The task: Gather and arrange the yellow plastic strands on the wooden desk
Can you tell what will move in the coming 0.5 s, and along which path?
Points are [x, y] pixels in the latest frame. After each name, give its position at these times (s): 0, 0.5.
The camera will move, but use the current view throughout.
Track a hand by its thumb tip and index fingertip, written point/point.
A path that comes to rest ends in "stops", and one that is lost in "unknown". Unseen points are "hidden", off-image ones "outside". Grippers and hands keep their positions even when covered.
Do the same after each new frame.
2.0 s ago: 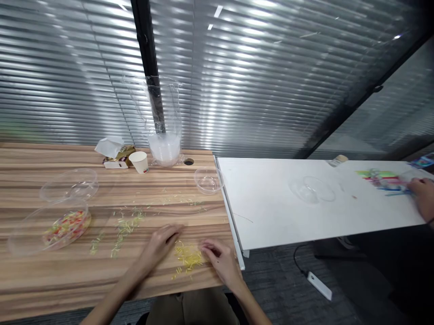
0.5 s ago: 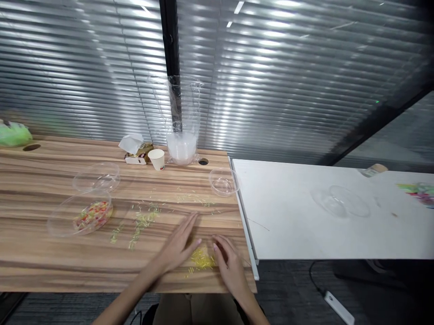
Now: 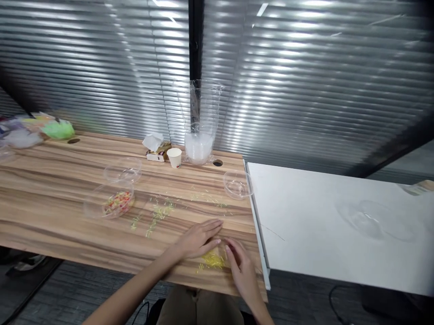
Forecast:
left hand: [219, 243]/[227, 227] [141, 213]/[144, 202]

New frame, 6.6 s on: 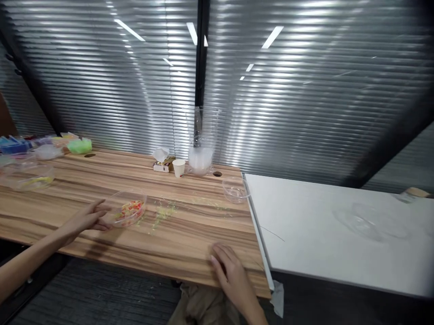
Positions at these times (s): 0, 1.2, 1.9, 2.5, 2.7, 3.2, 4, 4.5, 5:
pile of green plastic strands: [163, 213] [163, 212] [167, 211] [168, 211] [168, 211] [168, 211] [191, 200] [187, 205] [182, 209]
clear bowl of multicolored pieces: hidden [211, 232] [191, 181] stops
right hand: [214, 259]/[207, 249] [221, 256]/[224, 240] [196, 184]/[197, 182] [203, 196]/[203, 184] [201, 204]/[198, 193] [199, 210]/[203, 199] [204, 204]/[213, 195] [192, 199]/[196, 189] [189, 203]/[187, 196]

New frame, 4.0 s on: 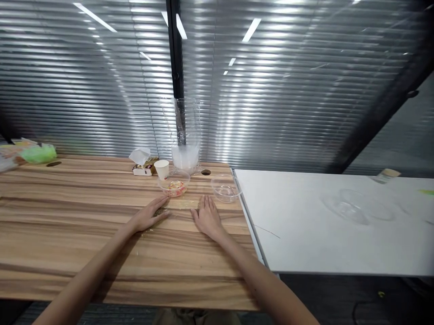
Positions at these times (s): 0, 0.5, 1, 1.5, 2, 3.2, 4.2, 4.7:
pile of green plastic strands: [178, 206] [173, 212] [167, 217] [169, 215] [165, 217] [173, 227] [197, 229] [200, 227]
left hand: [169, 213]/[170, 198] [180, 205]/[179, 192] [179, 202]/[180, 192] [180, 204]/[181, 193] [176, 202]/[179, 191] [174, 232]/[174, 209] [197, 222]/[201, 207] [205, 235]/[208, 216]
right hand: [193, 208]/[203, 196] [179, 204]/[183, 192] [175, 209]/[173, 202] [179, 196]/[181, 188] [175, 203]/[171, 197] [179, 215]/[176, 208] [197, 200]/[193, 203] [196, 203]/[191, 202]

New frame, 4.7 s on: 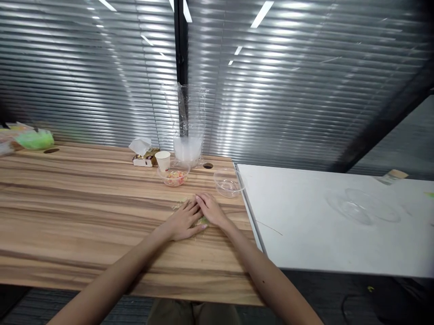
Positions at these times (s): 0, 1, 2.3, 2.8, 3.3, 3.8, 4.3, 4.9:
left hand: [206, 229]/[209, 211] [203, 222]/[203, 205] stops

